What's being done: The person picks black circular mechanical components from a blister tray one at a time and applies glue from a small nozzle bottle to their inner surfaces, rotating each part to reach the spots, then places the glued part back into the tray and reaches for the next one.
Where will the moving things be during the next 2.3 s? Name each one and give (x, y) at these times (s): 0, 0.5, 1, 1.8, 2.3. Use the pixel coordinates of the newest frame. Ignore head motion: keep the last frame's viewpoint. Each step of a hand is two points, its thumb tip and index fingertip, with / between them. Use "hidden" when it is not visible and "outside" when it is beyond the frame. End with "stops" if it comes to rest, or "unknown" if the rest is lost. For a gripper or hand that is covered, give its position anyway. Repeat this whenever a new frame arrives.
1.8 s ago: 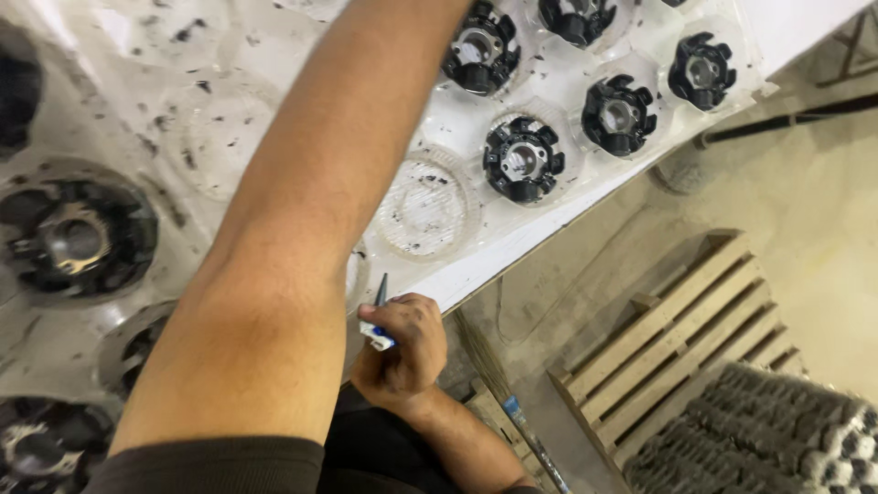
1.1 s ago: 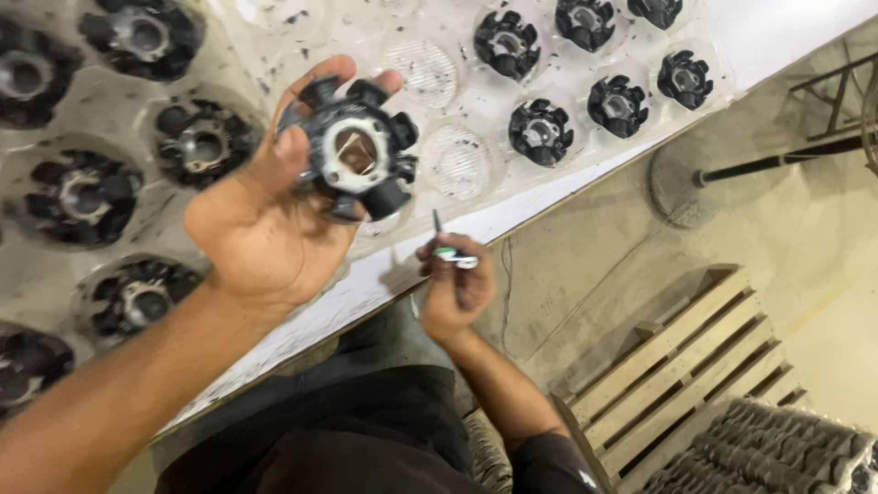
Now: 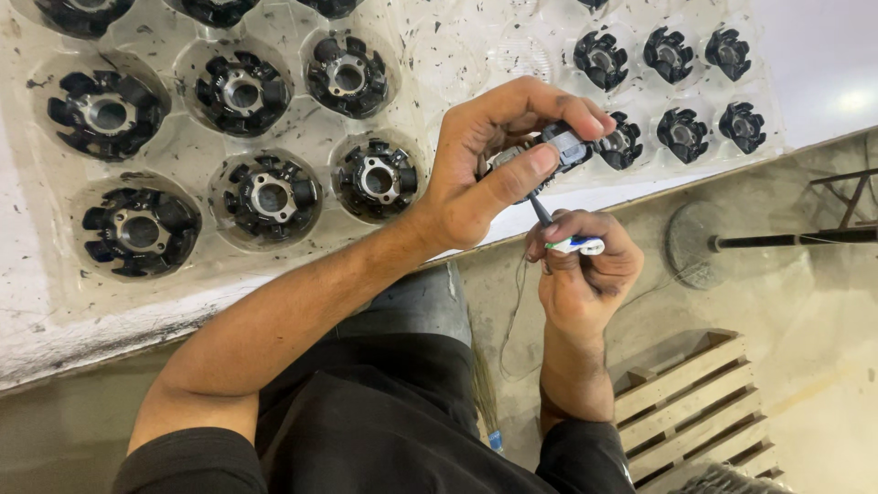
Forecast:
small glue tube with nozzle: (565, 239) (567, 248) (565, 253) (580, 264) (579, 268)
black circular stator: (542, 154) (538, 159) (517, 165) (511, 195) (510, 200)
left hand: (540, 158)/(574, 140) (538, 142)/(572, 132) (471, 120)/(520, 111) (461, 148)/(518, 153) (455, 152)/(521, 154)
right hand: (555, 235)/(558, 234) (551, 241)/(558, 242) (552, 251)/(559, 247) (567, 258)/(570, 258) (567, 263)/(567, 266)

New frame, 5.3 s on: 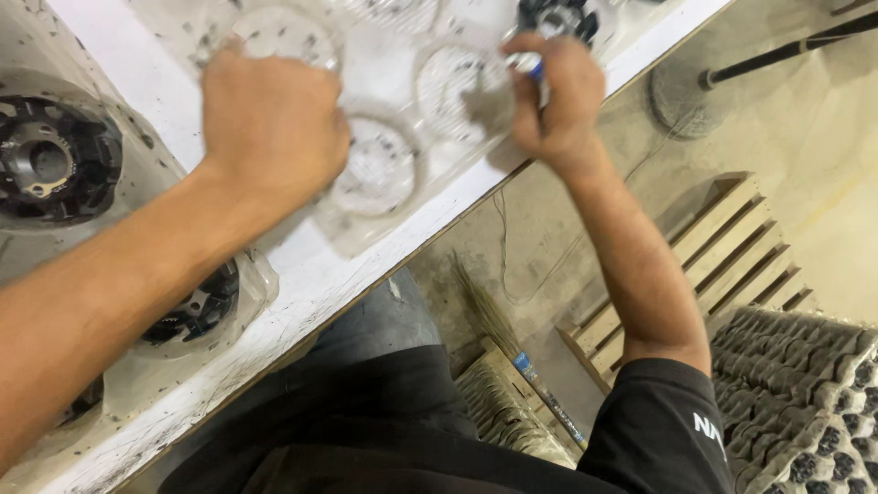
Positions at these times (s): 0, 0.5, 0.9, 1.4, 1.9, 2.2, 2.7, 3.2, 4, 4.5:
small glue tube with nozzle: (525, 63) (490, 91) (457, 117) (407, 156) (239, 353) (164, 434) outside outside outside outside
clear blister tray of stators: (418, 75) (431, 36) outside outside stops

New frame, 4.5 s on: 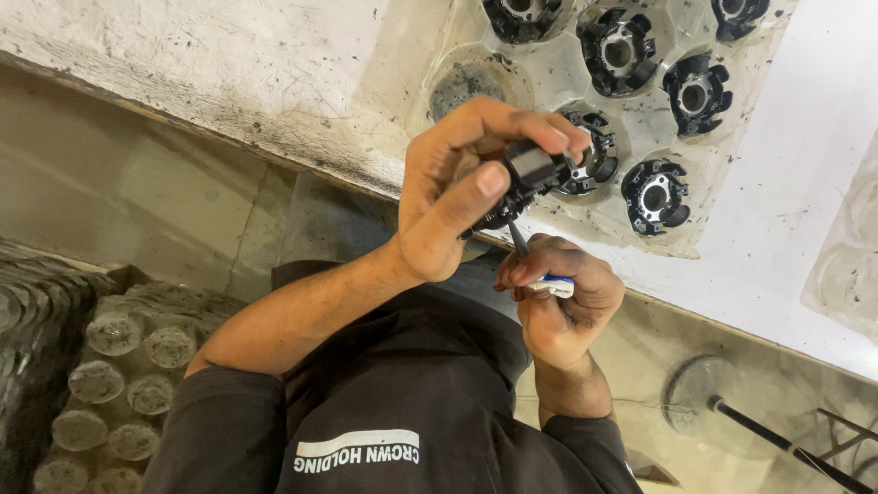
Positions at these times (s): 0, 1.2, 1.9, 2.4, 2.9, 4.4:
small glue tube with nozzle: (543, 280) (556, 288) (572, 252) (579, 235) (661, 250) (551, 304)
black circular stator: (510, 184) (489, 203) (463, 139) (480, 112) (474, 101) (474, 101)
black circular stator: (521, 8) (521, 8) (521, 8) (521, 8) outside (478, 201)
left hand: (494, 177)/(535, 154) (449, 160)/(502, 156) (417, 97)/(472, 105) (505, 69)/(498, 70) (509, 49)/(522, 24) (411, 150)/(499, 165)
right hand: (536, 272)/(526, 274) (541, 276)/(536, 281) (568, 258)/(556, 239) (602, 248)/(585, 223) (676, 271)/(681, 253) (551, 308)/(544, 290)

